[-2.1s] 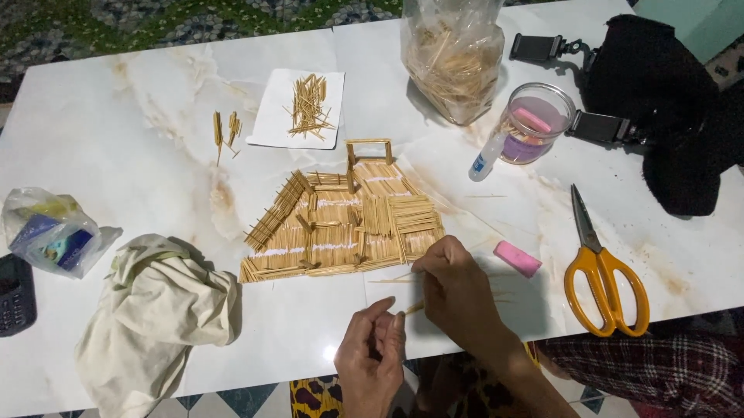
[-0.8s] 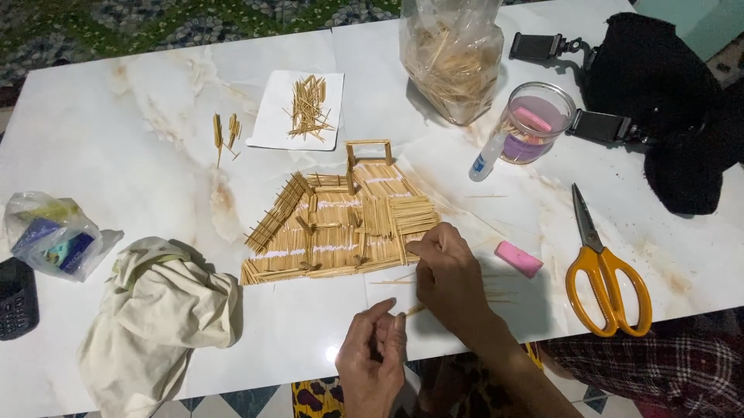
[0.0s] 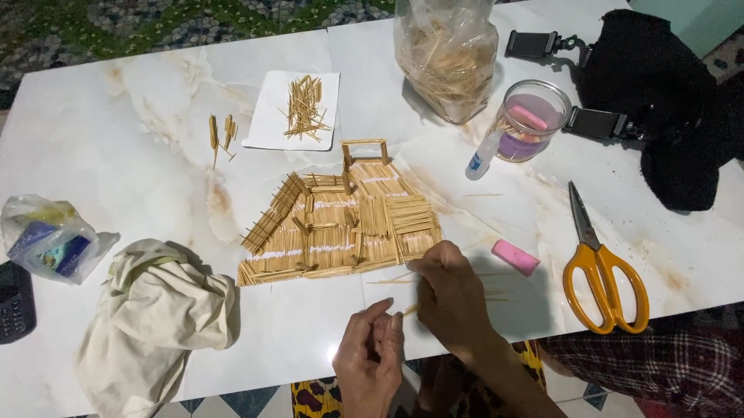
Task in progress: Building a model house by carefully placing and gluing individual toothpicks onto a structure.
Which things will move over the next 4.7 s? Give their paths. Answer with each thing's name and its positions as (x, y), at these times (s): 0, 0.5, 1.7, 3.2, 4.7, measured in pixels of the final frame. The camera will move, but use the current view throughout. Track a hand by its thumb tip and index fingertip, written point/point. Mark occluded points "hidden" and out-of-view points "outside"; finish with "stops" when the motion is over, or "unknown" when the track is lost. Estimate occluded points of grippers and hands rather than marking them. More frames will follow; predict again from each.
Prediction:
left hand: (396, 321)/(390, 303) (395, 320)/(389, 303) (429, 324)/(427, 302) (375, 323)/(379, 318) (368, 316)/(372, 314)
right hand: (427, 273)/(412, 267) (438, 261)/(423, 248) (468, 283)/(472, 274) (470, 256)/(460, 249) (459, 255)/(437, 259)

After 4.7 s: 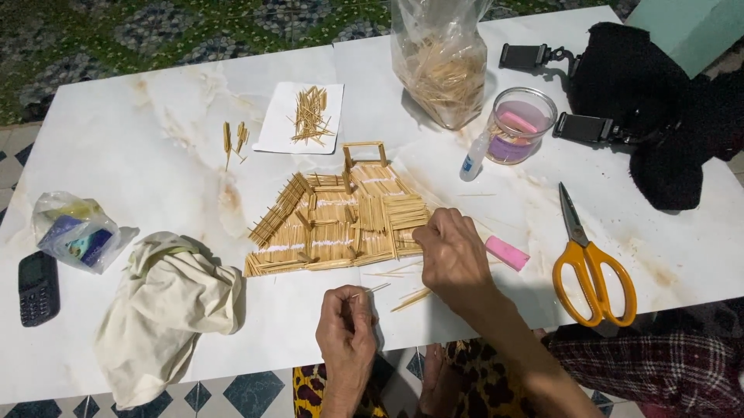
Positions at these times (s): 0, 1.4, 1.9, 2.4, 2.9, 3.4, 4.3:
thin wooden toothpick: hidden (406, 257) (405, 257) (404, 286) (397, 289) (396, 286) (429, 257)
right hand: (445, 243)/(425, 247) (437, 246)/(417, 254) (437, 250)/(417, 258) (414, 258)/(425, 282) (419, 270)/(412, 284) (422, 270)/(410, 281) (448, 254)/(437, 255)

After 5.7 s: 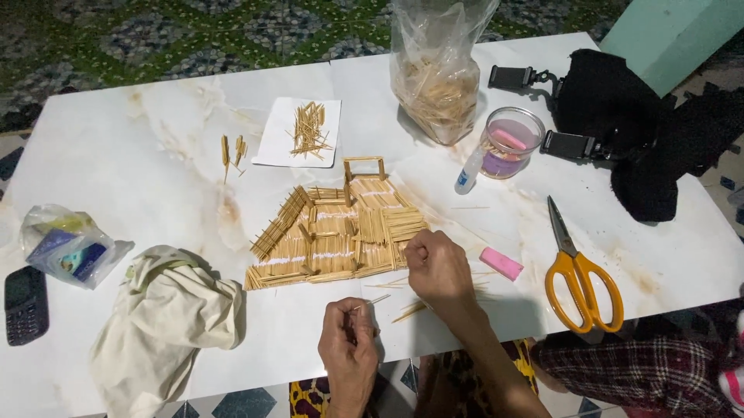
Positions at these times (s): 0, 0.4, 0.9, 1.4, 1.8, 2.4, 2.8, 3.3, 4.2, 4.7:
thin wooden toothpick: (378, 300) (401, 314) hidden hidden hidden hidden hidden hidden hidden hidden
left hand: (361, 310)/(368, 312) (388, 317)/(393, 321) (396, 314)/(382, 292) stops
right hand: (418, 255)/(411, 261) (415, 318)/(403, 313) (435, 262)/(429, 258) (426, 251)/(417, 255) (430, 251)/(424, 260) (445, 246)/(437, 245) (453, 249)/(439, 257) (434, 245)/(429, 245) (445, 249)/(433, 260) (433, 253)/(424, 259)

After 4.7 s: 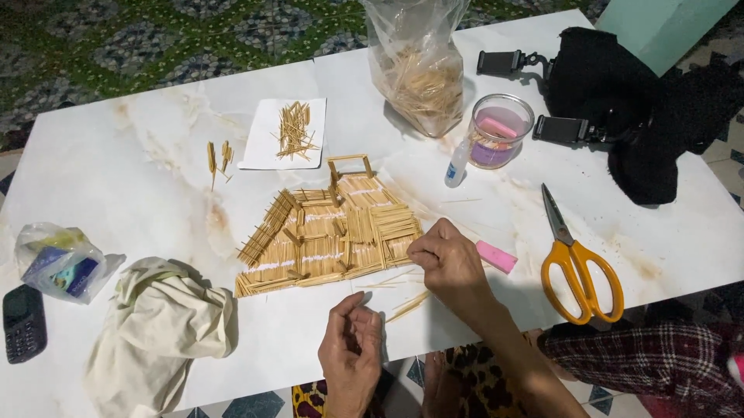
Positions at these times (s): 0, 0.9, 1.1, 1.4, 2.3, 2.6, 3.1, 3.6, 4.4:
left hand: (376, 316)/(365, 297) (375, 317)/(365, 297) (376, 317)/(365, 297) (374, 316)/(365, 298) (376, 317)/(364, 298) (375, 316)/(364, 297) (374, 316)/(363, 298) (377, 316)/(365, 298) (387, 325)/(393, 319)
right hand: (418, 252)/(409, 259) (420, 252)/(411, 260) (418, 251)/(408, 257) (412, 249)/(405, 255) (419, 253)/(408, 261) (420, 255)/(409, 263) (421, 257)/(410, 266) (416, 256)/(410, 264) (400, 347)/(407, 353)

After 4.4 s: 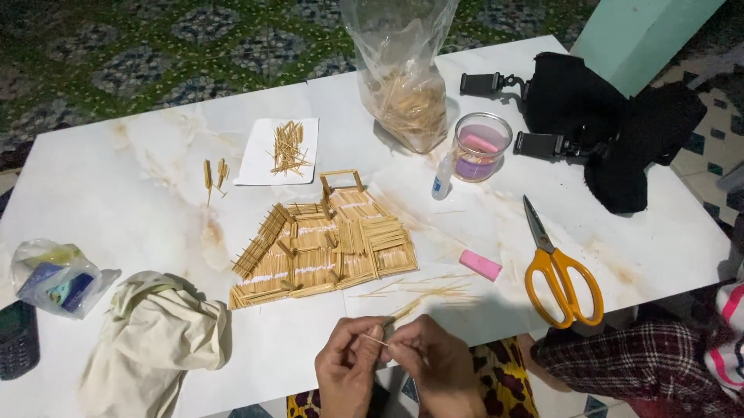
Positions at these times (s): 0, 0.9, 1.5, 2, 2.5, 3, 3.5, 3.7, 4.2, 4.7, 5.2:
thin wooden toothpick: (375, 340) (401, 297) hidden hidden hidden hidden hidden hidden hidden hidden hidden
left hand: (378, 329)/(385, 323) (404, 305)/(409, 301) (370, 314)/(362, 297) (364, 308)/(359, 294) (366, 317)/(359, 301) (367, 322)/(359, 304) (381, 327)/(377, 310) (411, 333)/(402, 317) (402, 324)/(401, 319) (396, 320)/(395, 317) (394, 322)/(395, 320)
right hand: (391, 351)/(398, 356) (400, 283)/(397, 287) (388, 237)/(384, 239) (406, 239)/(388, 238) (412, 259)/(401, 257) (418, 268)/(398, 268) (434, 293)/(421, 295) (449, 292)/(434, 307) (448, 284)/(445, 298) (449, 272)/(438, 271) (443, 311)/(446, 318)

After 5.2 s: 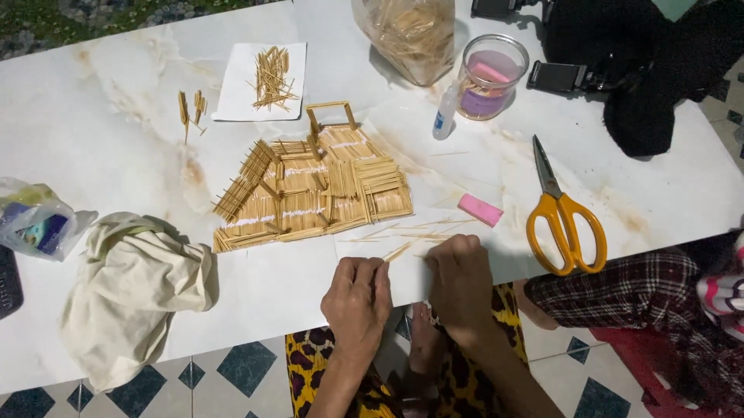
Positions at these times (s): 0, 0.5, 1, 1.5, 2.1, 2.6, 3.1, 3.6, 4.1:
thin wooden toothpick: hidden hidden hidden (430, 220) (406, 184) hidden hidden hidden hidden
right hand: (433, 255)/(436, 262) (438, 257)/(438, 251) (453, 236)/(449, 247) (442, 221)/(438, 222) (423, 190)/(409, 179) (431, 203)/(407, 202) (420, 206)/(398, 201) (415, 198)/(394, 198) (419, 206)/(397, 199)

